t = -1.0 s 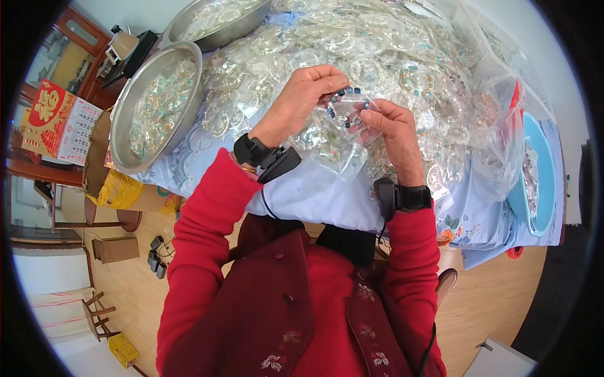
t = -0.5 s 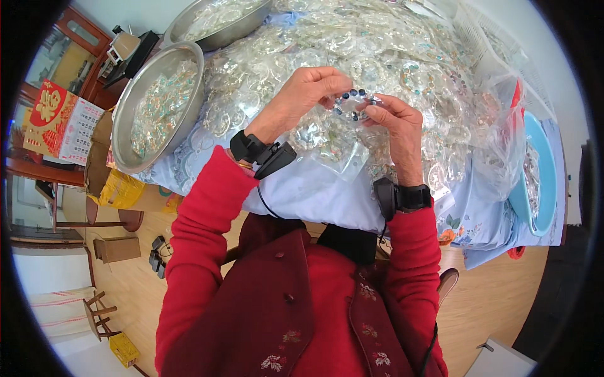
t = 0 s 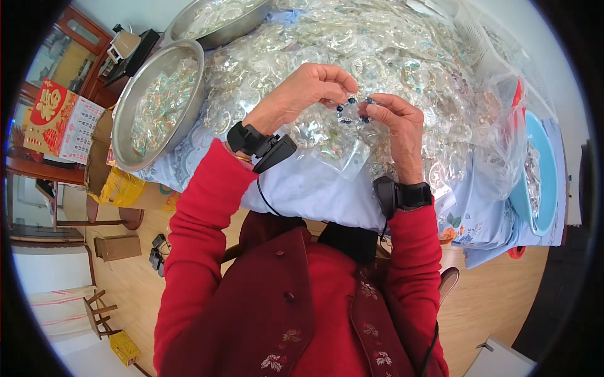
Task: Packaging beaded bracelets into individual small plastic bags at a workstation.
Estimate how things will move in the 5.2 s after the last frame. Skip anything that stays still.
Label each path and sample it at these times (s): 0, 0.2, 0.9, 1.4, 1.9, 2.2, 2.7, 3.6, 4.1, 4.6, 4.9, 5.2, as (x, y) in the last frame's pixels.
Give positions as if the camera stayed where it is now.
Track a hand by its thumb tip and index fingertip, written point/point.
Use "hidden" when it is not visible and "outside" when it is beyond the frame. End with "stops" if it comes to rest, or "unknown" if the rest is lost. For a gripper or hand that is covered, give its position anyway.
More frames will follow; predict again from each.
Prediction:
dark blue beaded bracelet: (355, 110) (351, 112) (359, 103) (358, 103) (361, 101) (362, 103) (359, 106) (358, 106) (354, 108) (358, 116) (367, 115) (372, 111)
small clear plastic bag: (354, 123) (351, 124) (355, 116) (356, 116) (358, 115) (359, 115) (358, 117) (359, 117) (358, 120) (358, 133) (366, 128) (368, 124)
left hand: (347, 90)/(353, 92) (355, 96)/(357, 98) (335, 81)/(340, 78) (347, 85)/(345, 84) (348, 81)/(354, 85) (348, 81)/(351, 87) (346, 77)/(350, 78) (350, 87)/(356, 85) (348, 88)/(348, 87) (364, 101)/(364, 97) (357, 75)/(359, 82) (363, 94)/(367, 97)
right hand: (372, 107)/(369, 98) (370, 108)/(368, 99) (377, 101)/(374, 94) (377, 104)/(376, 94) (383, 100)/(380, 90) (384, 99)/(380, 90) (380, 100)/(377, 91) (375, 103)/(368, 95) (371, 111)/(363, 100) (367, 110)/(362, 101) (378, 103)/(376, 95) (384, 99)/(383, 92)

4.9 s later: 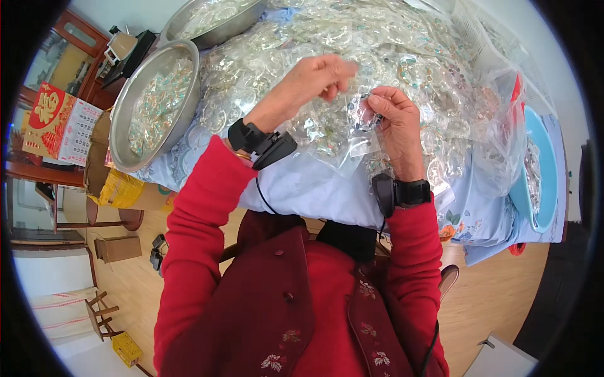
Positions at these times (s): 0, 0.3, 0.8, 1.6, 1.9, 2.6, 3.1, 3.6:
dark blue beaded bracelet: (363, 111) (369, 108) (365, 112) (358, 112) (360, 113) (366, 107) (370, 112) (366, 83)
small clear plastic bag: (362, 124) (365, 121) (362, 122) (355, 122) (356, 124) (363, 119) (371, 122) (368, 95)
left hand: (353, 71)/(355, 79) (359, 90)/(363, 93) (356, 90)/(360, 92) (344, 92)/(355, 90) (343, 90)/(348, 94) (359, 93)/(358, 103) (365, 97)/(366, 104) (347, 80)/(354, 75)
right hand: (374, 99)/(372, 91) (381, 95)/(380, 88) (380, 96)/(377, 90) (384, 101)/(376, 95) (383, 101)/(379, 97) (385, 94)/(382, 84) (377, 99)/(374, 102) (386, 95)/(376, 94)

